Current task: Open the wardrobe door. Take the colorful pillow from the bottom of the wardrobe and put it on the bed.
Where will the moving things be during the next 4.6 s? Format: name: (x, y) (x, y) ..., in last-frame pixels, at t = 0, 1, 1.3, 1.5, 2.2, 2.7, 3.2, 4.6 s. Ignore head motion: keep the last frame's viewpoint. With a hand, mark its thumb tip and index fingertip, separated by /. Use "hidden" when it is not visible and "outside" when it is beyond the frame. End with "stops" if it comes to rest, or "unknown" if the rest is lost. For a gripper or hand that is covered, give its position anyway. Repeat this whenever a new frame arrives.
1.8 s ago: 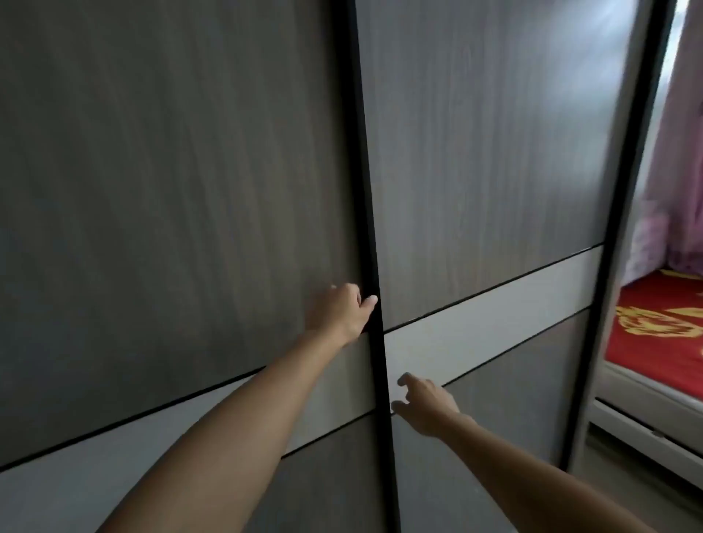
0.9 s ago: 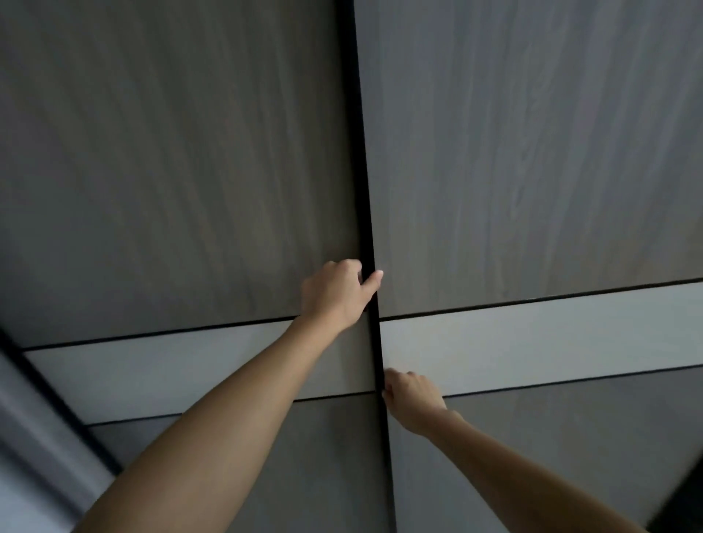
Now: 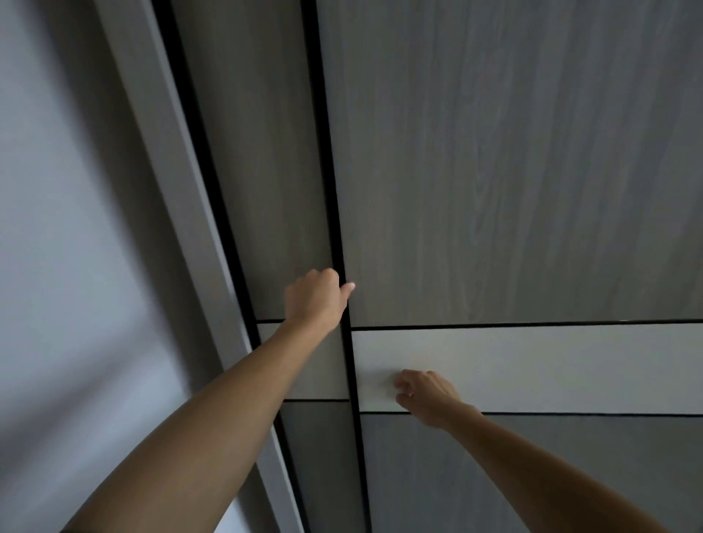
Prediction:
gray sliding wardrobe door with white stripe: (538, 291) (453, 295) stops
colorful patterned pillow: hidden hidden outside outside outside outside outside (651, 506)
left hand: (350, 281)/(330, 296) (243, 307)/(232, 274) (355, 355)/(348, 352) (487, 387)/(478, 387) outside outside outside (611, 514)/(615, 508)
right hand: (400, 395)/(396, 386) (315, 397)/(315, 383) (423, 417)/(423, 403) (586, 466)/(583, 450) outside outside outside (685, 495)/(687, 498)

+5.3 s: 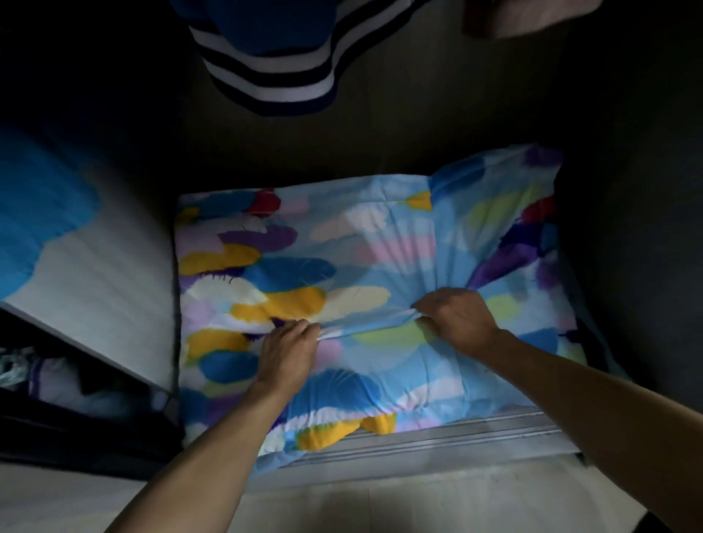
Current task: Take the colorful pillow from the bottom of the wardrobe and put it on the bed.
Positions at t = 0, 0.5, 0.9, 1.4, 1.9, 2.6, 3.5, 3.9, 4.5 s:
colorful patterned pillow: (371, 308) (369, 328) outside hidden hidden hidden hidden hidden hidden
left hand: (305, 347)/(310, 343) (275, 359)/(283, 351) outside unknown
right hand: (424, 323)/(422, 312) (428, 300)/(422, 282) outside unknown

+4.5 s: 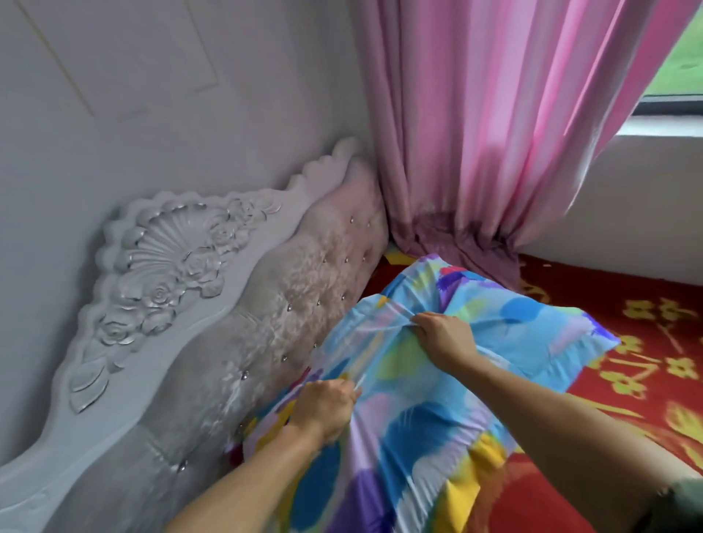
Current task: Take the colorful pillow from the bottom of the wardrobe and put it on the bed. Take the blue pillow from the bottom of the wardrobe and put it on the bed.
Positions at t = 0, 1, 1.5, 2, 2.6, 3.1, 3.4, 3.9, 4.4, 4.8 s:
colorful patterned pillow: (401, 390) (404, 314) (401, 332) (400, 336) (406, 330) stops
left hand: (358, 383)/(346, 389) (395, 316)/(389, 330) (383, 352)/(373, 345) (362, 353)/(347, 341) (329, 354)/(333, 349) (338, 377)/(336, 376) (333, 438)/(328, 438) (325, 482)/(323, 481) outside outside
right hand: (411, 326)/(410, 322) (412, 279)/(410, 278) (430, 328)/(440, 313) (425, 344)/(449, 334) (390, 379)/(399, 373) (434, 357)/(441, 354) (412, 381)/(417, 374) (431, 471)/(437, 465) outside outside

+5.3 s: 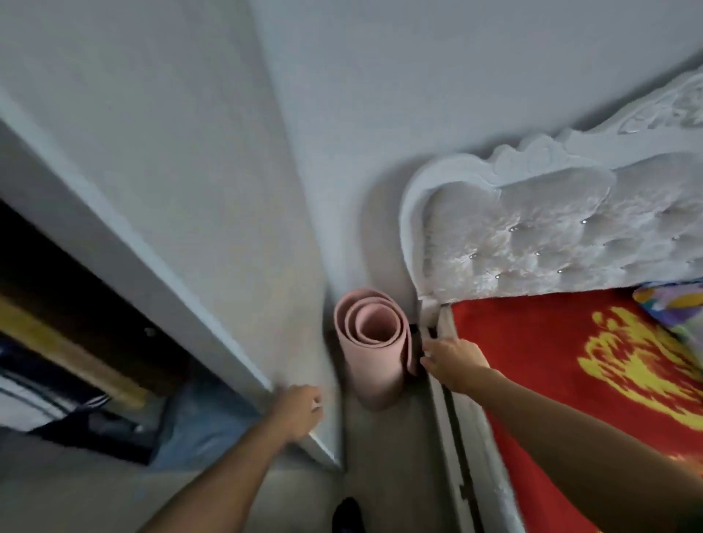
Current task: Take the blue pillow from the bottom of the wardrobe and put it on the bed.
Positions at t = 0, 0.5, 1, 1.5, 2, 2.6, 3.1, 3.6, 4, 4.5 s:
blue pillow with embroidered flower: (209, 423) (209, 423) (209, 423) (209, 423) (209, 423) (220, 398) (209, 411) (171, 445) (94, 480) outside
left hand: (322, 406)/(320, 405) (96, 519)/(97, 523) (79, 507)/(89, 500) (181, 449)/(183, 449) (212, 401)/(206, 386) (219, 388)/(220, 382) (202, 393)/(204, 390) (167, 461)/(160, 463) (100, 522)/(82, 522) outside
right hand: (423, 356)/(429, 357) (211, 474)/(224, 472) (172, 474)/(188, 466) (244, 425)/(253, 418) (259, 389)/(269, 368) (269, 372)/(271, 366) (266, 375)/(271, 377) (242, 427)/(240, 421) (157, 466)/(186, 441) outside

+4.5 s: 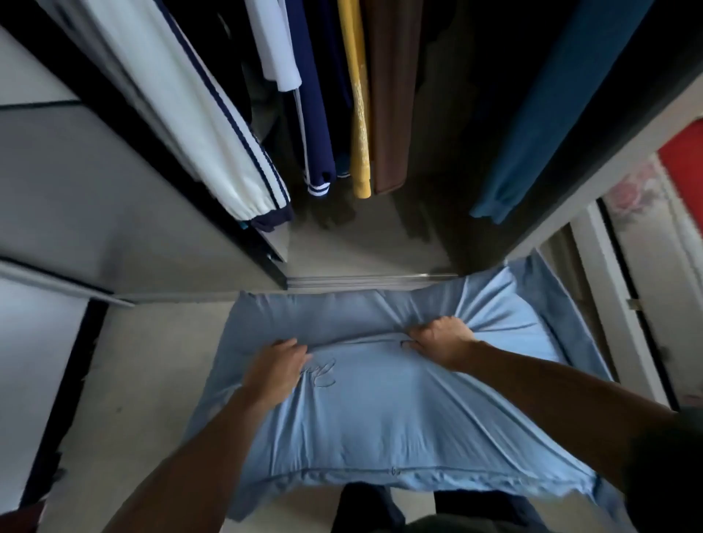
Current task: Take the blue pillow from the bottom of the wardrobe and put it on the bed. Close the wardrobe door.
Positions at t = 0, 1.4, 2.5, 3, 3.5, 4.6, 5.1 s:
blue pillow with embroidered flower: (384, 385) outside outside outside outside outside outside
left hand: (301, 369)/(293, 372) outside outside outside outside outside (659, 264)/(623, 252)
right hand: (403, 343)/(405, 330) outside outside outside outside outside outside

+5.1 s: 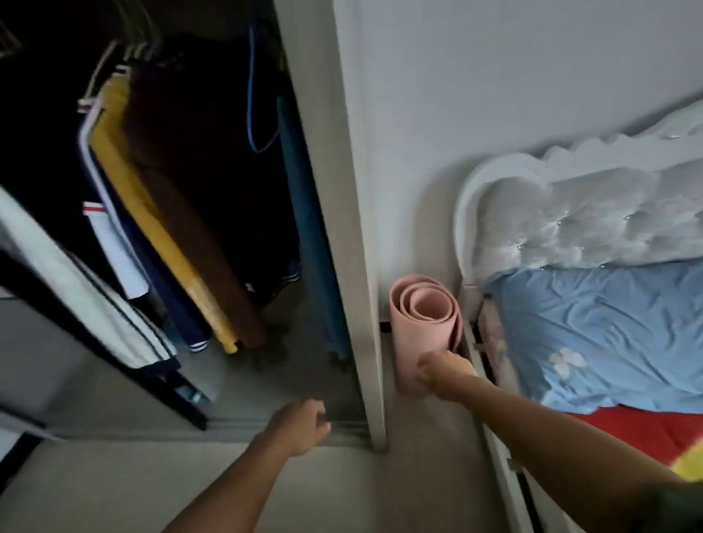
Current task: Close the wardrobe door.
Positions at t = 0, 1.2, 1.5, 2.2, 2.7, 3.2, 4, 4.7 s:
gray sliding wardrobe door with white stripe: (60, 374) (60, 374) (60, 374) outside outside (51, 176) (180, 157) (173, 154)
left hand: (331, 423)/(324, 412) outside outside outside outside (71, 136)/(83, 144) (205, 117)/(216, 128) (327, 101)/(303, 118)
right hand: (418, 374)/(420, 374) outside/(15, 308) outside/(15, 286) outside/(29, 290) (78, 281)/(103, 287) (179, 276)/(199, 284) (314, 304)/(349, 294) (330, 289)/(350, 275)

